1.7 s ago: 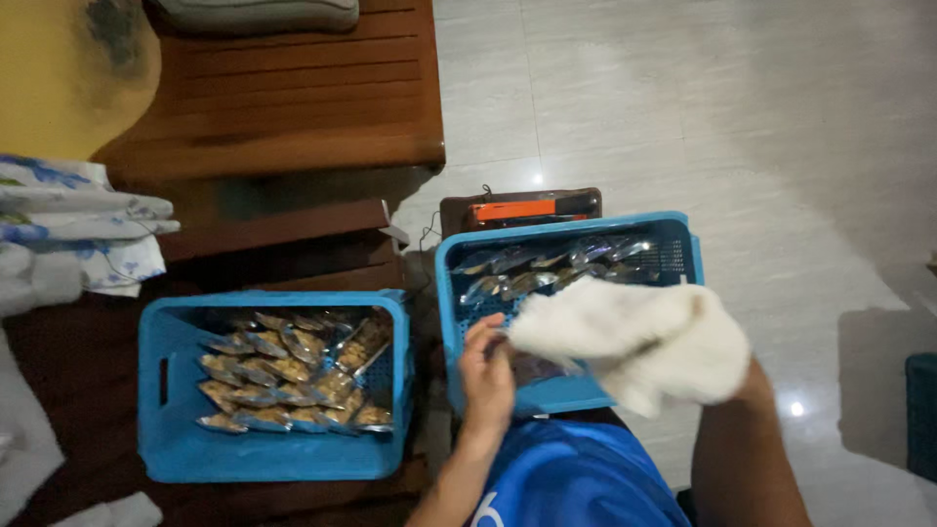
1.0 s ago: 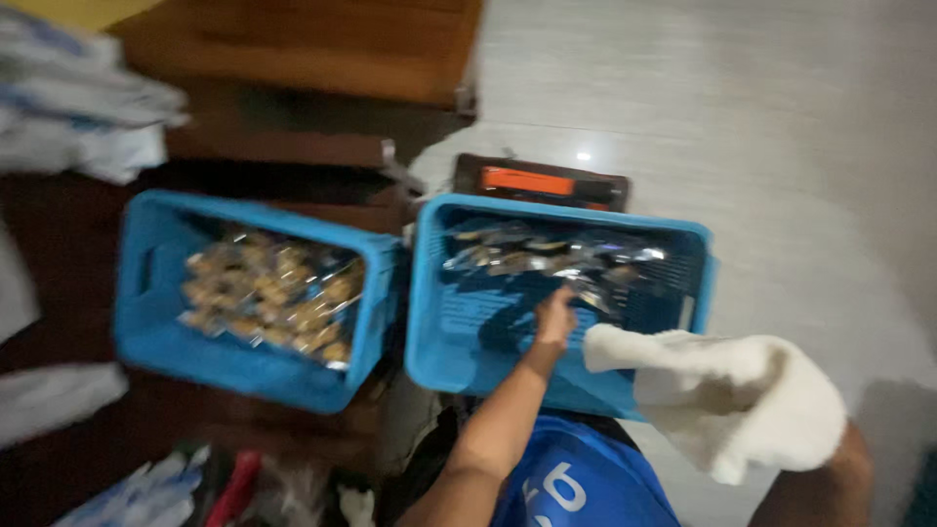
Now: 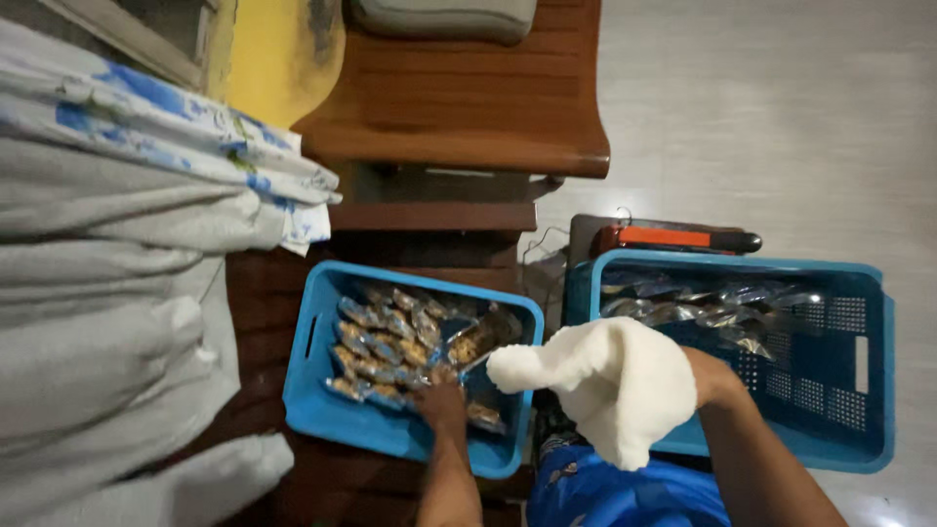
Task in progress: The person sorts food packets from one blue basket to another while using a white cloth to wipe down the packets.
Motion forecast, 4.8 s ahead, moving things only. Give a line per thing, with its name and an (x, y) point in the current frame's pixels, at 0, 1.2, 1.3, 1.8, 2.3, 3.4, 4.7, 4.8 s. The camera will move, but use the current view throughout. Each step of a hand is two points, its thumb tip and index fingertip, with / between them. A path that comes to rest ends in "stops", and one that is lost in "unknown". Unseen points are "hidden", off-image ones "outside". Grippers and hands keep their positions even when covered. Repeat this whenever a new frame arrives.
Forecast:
white cloth: (612, 381) (553, 349) (568, 314) (602, 373) (576, 371) (667, 374) (914, 378) (923, 377)
foil snack packet: (444, 381) (494, 373) (514, 391) (478, 389) (487, 403) (603, 367) (776, 367) (745, 369)
left hand: (459, 384)/(450, 366) (529, 399)/(523, 401) (524, 404)/(522, 413) (516, 385)/(472, 327) (525, 406)/(473, 358) (559, 344)/(558, 318) (695, 376)/(691, 361) (683, 368)/(685, 368)
right hand: (611, 449)/(566, 391) (478, 373)/(490, 319) (497, 354)/(510, 307) (526, 405)/(529, 357) (527, 370)/(506, 343) (599, 358)/(610, 338) (887, 392)/(880, 347) (895, 387)/(887, 343)

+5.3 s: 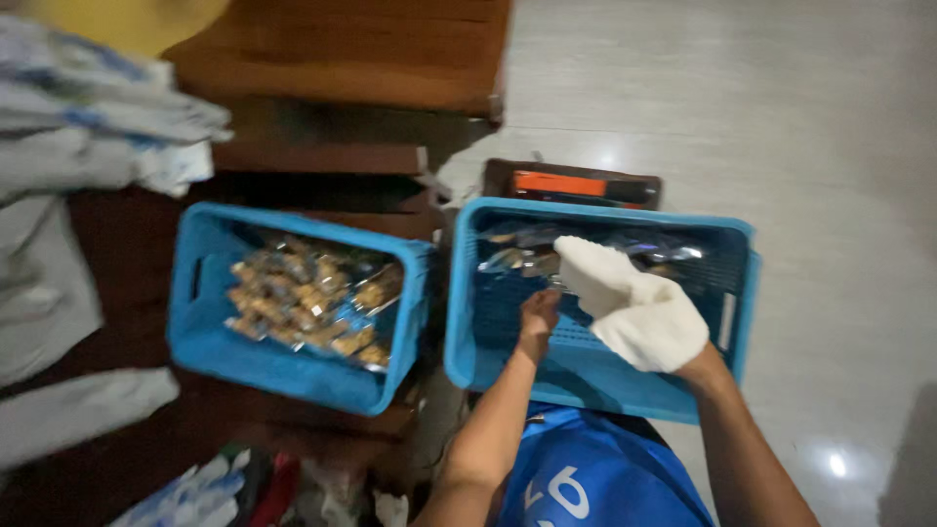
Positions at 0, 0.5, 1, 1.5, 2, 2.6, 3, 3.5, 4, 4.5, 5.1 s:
white cloth: (637, 307) (448, 312) (398, 298) (353, 307) (361, 291) (339, 355) (338, 289) (365, 323) (457, 299) (418, 325) (429, 316)
foil snack packet: hidden hidden (338, 268) (331, 291) (349, 309) (276, 281) (340, 343) (357, 316) (365, 312) (340, 304) (345, 346)
left hand: (563, 307)/(564, 288) (384, 282)/(388, 280) (346, 270)/(345, 263) (342, 308)/(340, 316) (339, 340)/(338, 353) (265, 296)/(277, 277) (358, 348)/(356, 328) (343, 316)/(342, 309) (340, 307)/(340, 299) (305, 289)/(304, 277) (333, 349)/(379, 260)
right hand: (608, 325)/(606, 278) (429, 336)/(416, 276) (373, 320)/(366, 246) (318, 365)/(294, 308) (299, 320)/(314, 238) (277, 399)/(289, 267) (331, 365)/(335, 307) (311, 352)/(319, 325) (421, 294)/(423, 289) (373, 320)/(381, 313) (335, 395)/(323, 318)

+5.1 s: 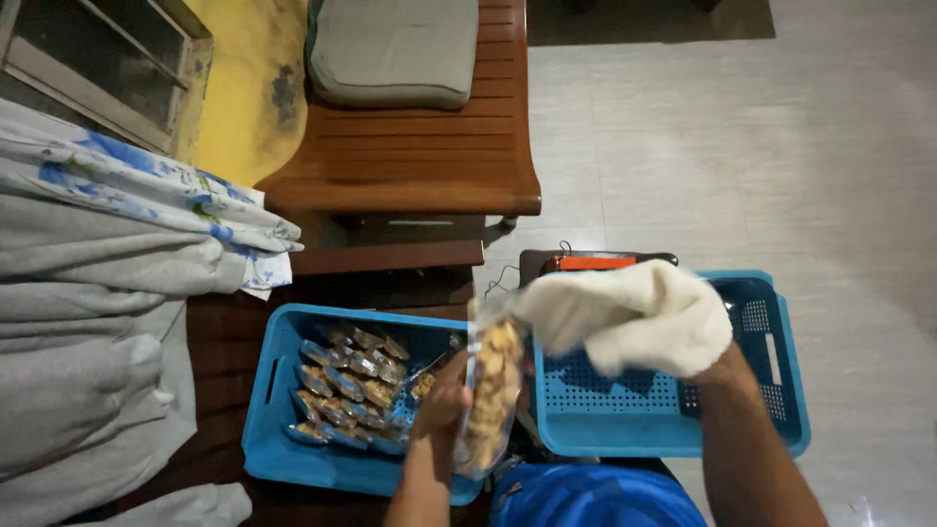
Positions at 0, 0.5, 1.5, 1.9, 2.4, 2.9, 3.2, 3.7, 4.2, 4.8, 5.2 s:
white cloth: (637, 315) (582, 328) (590, 346) (596, 346) (651, 357) (647, 328) (670, 332) (744, 365) (621, 346) (473, 369) (438, 368)
foil snack packet: (490, 388) (505, 382) (517, 343) (533, 337) (592, 354) (622, 342) (639, 346) (586, 352) (581, 351) stops
foil snack packet: hidden hidden hidden hidden hidden hidden hidden hidden hidden (363, 348) (395, 357)
left hand: (495, 385)/(500, 312) (512, 353)/(513, 327) (497, 325)/(487, 320) (532, 329)/(523, 319) (576, 337)/(573, 329) (591, 327)/(592, 314) (611, 337)/(609, 317) (563, 342)/(569, 348) (502, 337)/(505, 335) (392, 351)/(386, 342) (400, 370)/(390, 352)
right hand: (564, 394)/(530, 337) (552, 361)/(545, 327) (553, 364)/(549, 339) (561, 363)/(557, 342) (614, 368)/(607, 353) (624, 343)/(622, 329) (653, 346)/(648, 323) (723, 366)/(713, 347) (588, 344)/(578, 323) (446, 376)/(440, 353) (413, 397)/(401, 371)

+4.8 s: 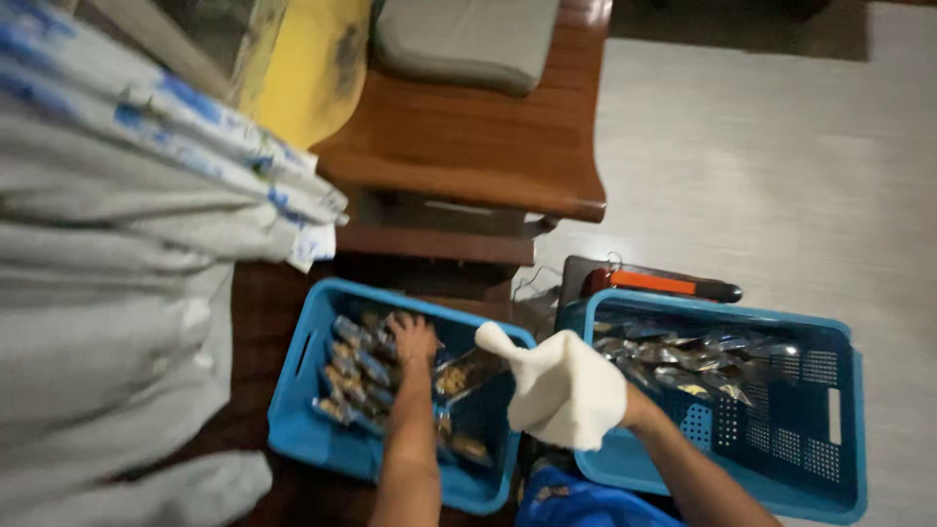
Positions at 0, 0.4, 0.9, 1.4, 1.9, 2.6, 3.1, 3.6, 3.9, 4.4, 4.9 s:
white cloth: (564, 386) (528, 379) (498, 368) (578, 430) (596, 378) (641, 408) (645, 377) (631, 376) (633, 375) (688, 380) (831, 438)
foil snack packet: (406, 325) (449, 344) (461, 406) (546, 409) (548, 425) (586, 418) (593, 385) (566, 383) (579, 386) (655, 385) (644, 411)
left hand: (435, 334)/(428, 322) (452, 359)/(443, 338) (480, 383)/(477, 399) (513, 411)/(460, 326) (548, 426)/(516, 367) (578, 415)/(541, 364) (563, 343)/(556, 322) (551, 338)/(550, 328) (564, 350)/(563, 329) (627, 369)/(630, 337) (609, 392)/(612, 382)
right hand: (533, 389)/(527, 362) (497, 405)/(487, 374) (452, 399)/(443, 366) (512, 439)/(498, 400) (562, 417)/(558, 403) (606, 405)/(581, 395) (599, 364)/(575, 353) (586, 365)/(568, 358) (595, 402)/(592, 382) (649, 400)/(650, 379) (804, 455)/(793, 436)

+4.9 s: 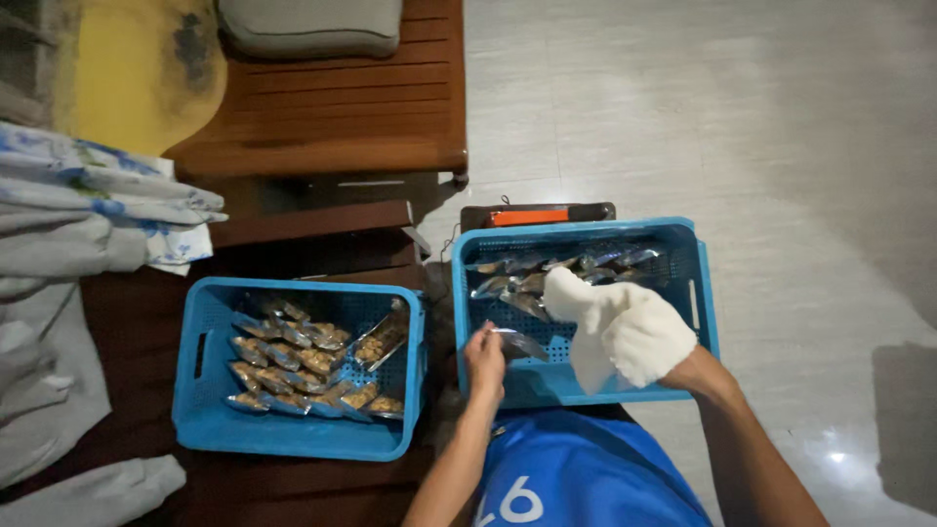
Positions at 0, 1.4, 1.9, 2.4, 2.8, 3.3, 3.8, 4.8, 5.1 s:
white cloth: (622, 329) (434, 330) (357, 339) (325, 325) (364, 326) (385, 331) (335, 339) (387, 320) (389, 319)
foil snack packet: (517, 344) hidden (433, 318) (433, 318) (433, 318) hidden hidden hidden hidden
foil snack packet: hidden (308, 336) (309, 328) (263, 363) (294, 329) (302, 331) (316, 372) (346, 312) (349, 314)
left hand: (496, 334)/(502, 324) (310, 332)/(309, 321) (318, 333)/(319, 340) (285, 342)/(297, 339) (276, 347)/(285, 357) (321, 342)/(289, 301) (359, 370)/(330, 334) (328, 305)/(346, 308) (332, 307)/(348, 304)
right hand: (600, 350)/(595, 335) (411, 358)/(407, 350) (337, 369)/(324, 311) (290, 373)/(271, 315) (313, 356)/(308, 293) (337, 363)/(329, 297) (292, 355)/(290, 346) (351, 315)/(350, 307) (355, 311)/(355, 305)

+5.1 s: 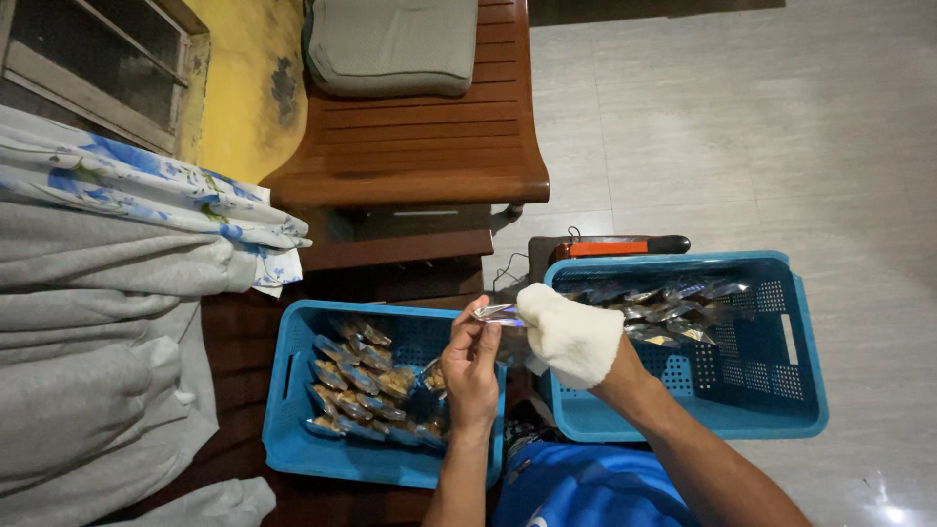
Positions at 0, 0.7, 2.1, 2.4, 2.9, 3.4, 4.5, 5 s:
white cloth: (572, 335) (579, 341) (568, 341) (562, 325) (545, 315) (568, 320) (693, 302) (799, 335)
foil snack packet: (505, 332) (506, 366) (503, 350) (505, 345) (492, 342) (504, 347) (562, 334) (604, 374)
left hand: (492, 326)/(502, 323) (481, 321)/(480, 319) (490, 327)/(492, 326) (491, 331)/(491, 325) (488, 320)/(485, 325) (482, 315)/(478, 315) (537, 318)/(540, 310) (581, 362)/(590, 367)
right hand: (536, 327)/(539, 322) (544, 341)/(541, 333) (532, 334)/(528, 325) (528, 327)/(514, 315) (517, 338)/(498, 307) (522, 347)/(506, 295) (664, 325)/(648, 286) (808, 321)/(789, 320)

